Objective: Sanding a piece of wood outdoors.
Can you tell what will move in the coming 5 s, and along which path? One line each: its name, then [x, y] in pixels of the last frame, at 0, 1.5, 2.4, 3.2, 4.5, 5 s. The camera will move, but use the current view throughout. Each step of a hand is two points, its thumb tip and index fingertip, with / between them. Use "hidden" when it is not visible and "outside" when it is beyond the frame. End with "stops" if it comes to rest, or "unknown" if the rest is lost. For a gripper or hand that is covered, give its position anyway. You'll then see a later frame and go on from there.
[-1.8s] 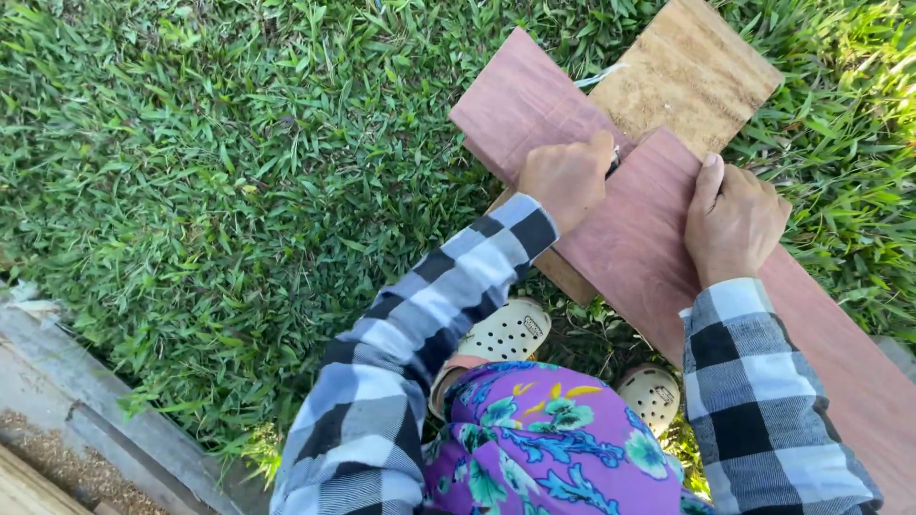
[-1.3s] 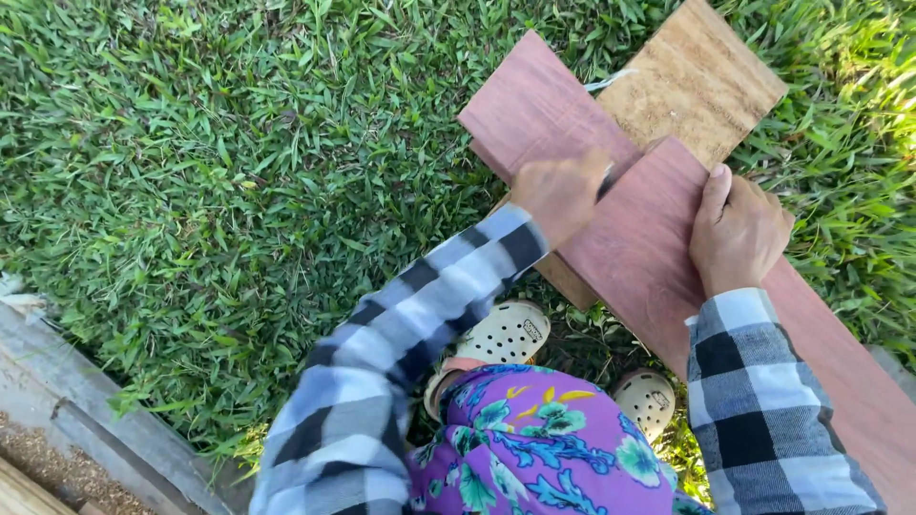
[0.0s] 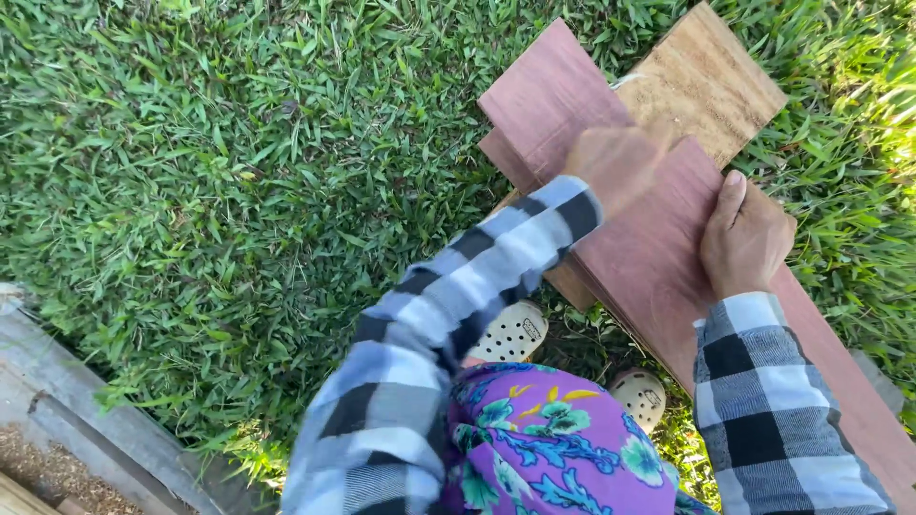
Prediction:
folded dark sandpaper: hidden [604, 204] hidden [464, 240] [596, 199] [606, 184]
left hand: [656, 145]/[651, 141] [601, 199]/[596, 196] [568, 216]/[566, 216] [466, 241]/[449, 238] [584, 196]/[580, 195] [592, 182]/[590, 183]
right hand: [736, 180]/[726, 214] [719, 182]/[718, 216] [716, 178]/[718, 213] [605, 199]/[635, 100] [713, 179]/[713, 183] [710, 174]/[710, 181]

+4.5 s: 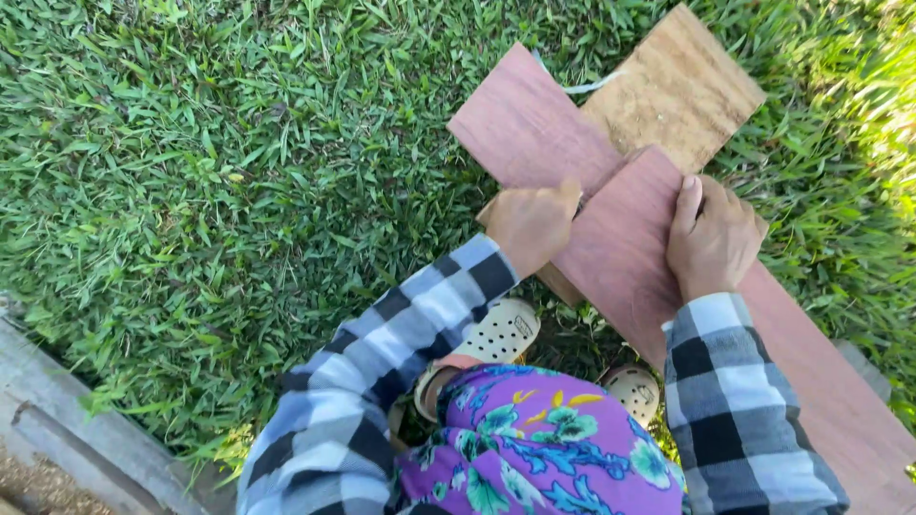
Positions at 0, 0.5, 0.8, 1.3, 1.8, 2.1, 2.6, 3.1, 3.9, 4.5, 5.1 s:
folded dark sandpaper: [578, 203] [588, 188] [590, 158] [570, 158] [571, 171] [583, 192] [559, 99] [547, 62] [510, 65] [514, 116] [538, 140]
left hand: [567, 201]/[562, 200] [574, 186]/[572, 187] [587, 161]/[580, 160] [576, 160]/[570, 160] [569, 168]/[564, 167] [567, 185]/[565, 182] [549, 90]/[546, 89] [538, 51]/[529, 44] [519, 64]/[490, 30] [552, 215]/[532, 119] [558, 149]/[536, 70]

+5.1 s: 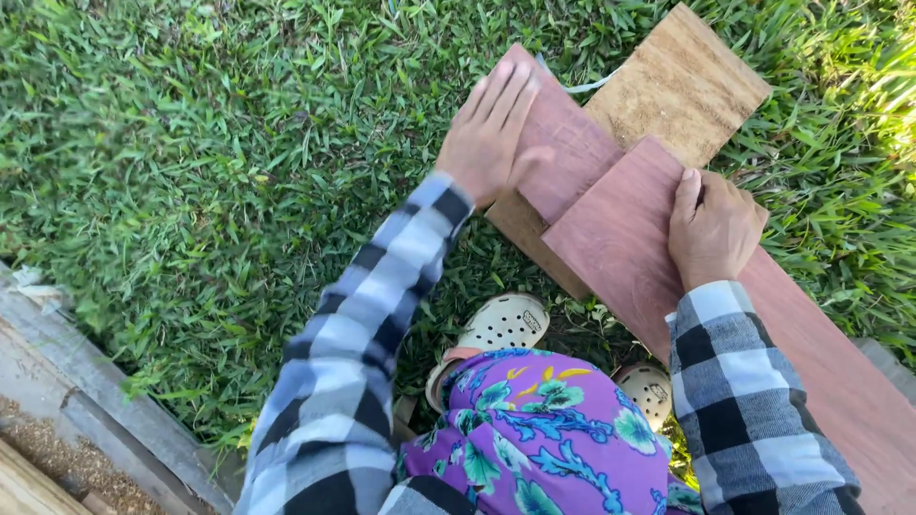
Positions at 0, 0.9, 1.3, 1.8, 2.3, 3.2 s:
folded dark sandpaper: [530, 142] [566, 172] [570, 172] [577, 178] [560, 147] [578, 162]
left hand: [552, 150]/[528, 78] [580, 258]/[579, 181] [582, 276]/[580, 179] [585, 284]/[581, 189] [549, 184]/[552, 130] [555, 158]/[572, 135]
right hand: [690, 173]/[692, 189] [694, 178]/[693, 205] [694, 173]/[692, 204] [684, 180]/[687, 194] [636, 226]/[688, 181] [592, 322]/[641, 265]

